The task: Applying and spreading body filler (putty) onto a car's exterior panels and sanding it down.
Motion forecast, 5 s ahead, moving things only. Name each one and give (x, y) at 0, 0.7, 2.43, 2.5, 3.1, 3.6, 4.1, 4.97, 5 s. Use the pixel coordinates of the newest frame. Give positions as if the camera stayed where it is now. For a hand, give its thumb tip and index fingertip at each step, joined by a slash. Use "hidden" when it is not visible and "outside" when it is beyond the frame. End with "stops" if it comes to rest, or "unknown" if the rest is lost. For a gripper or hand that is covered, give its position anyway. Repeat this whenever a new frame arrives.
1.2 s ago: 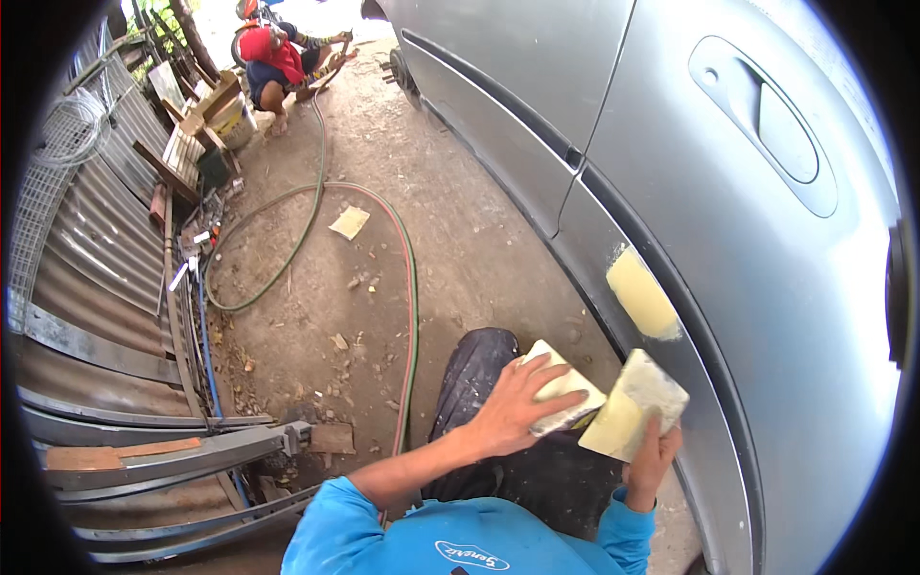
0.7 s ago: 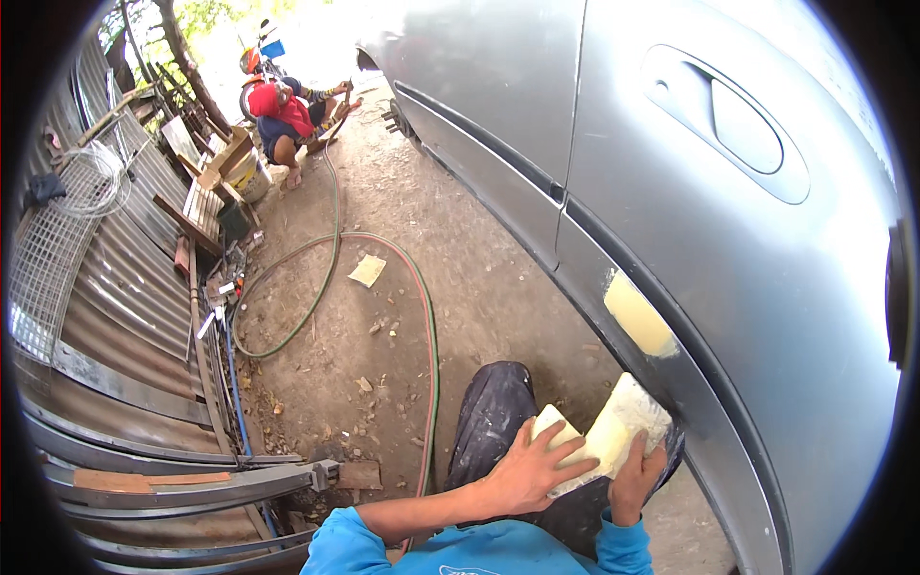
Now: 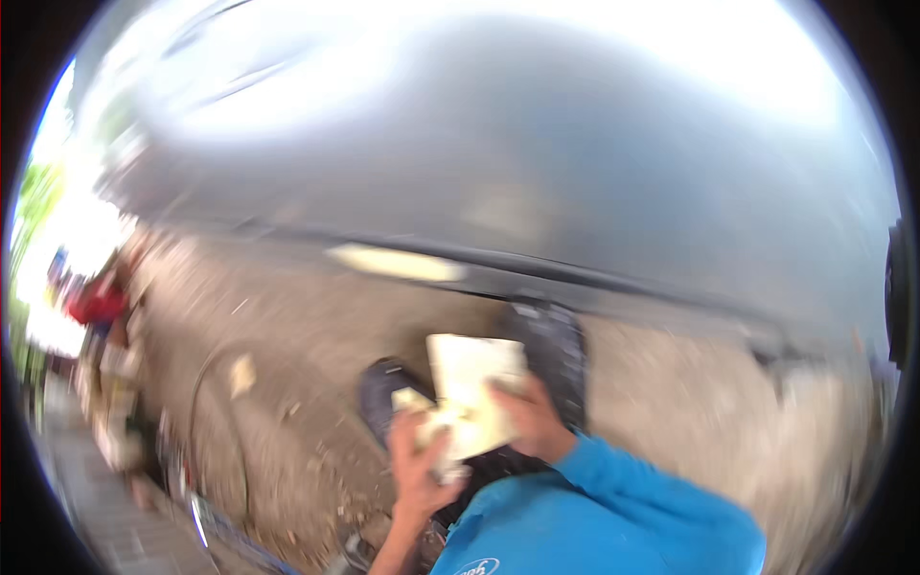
putty-covered metal spreader: (477, 391) (496, 363) (481, 394) (498, 395) hidden (845, 155) (842, 136) hidden hidden
putty-covered metal spreader: (427, 431) (454, 424) hidden hidden (357, 368) (383, 346) (763, 35) hidden hidden
left hand: (464, 464)/(449, 430) (481, 449)/(471, 415) (435, 455)/(429, 419) (421, 459)/(419, 418) (296, 393)/(324, 372) (290, 309)/(322, 291) unknown
right hand: (488, 389)/(473, 385) (516, 369)/(503, 350) (509, 380)/(485, 364) (525, 387)/(502, 361) unknown

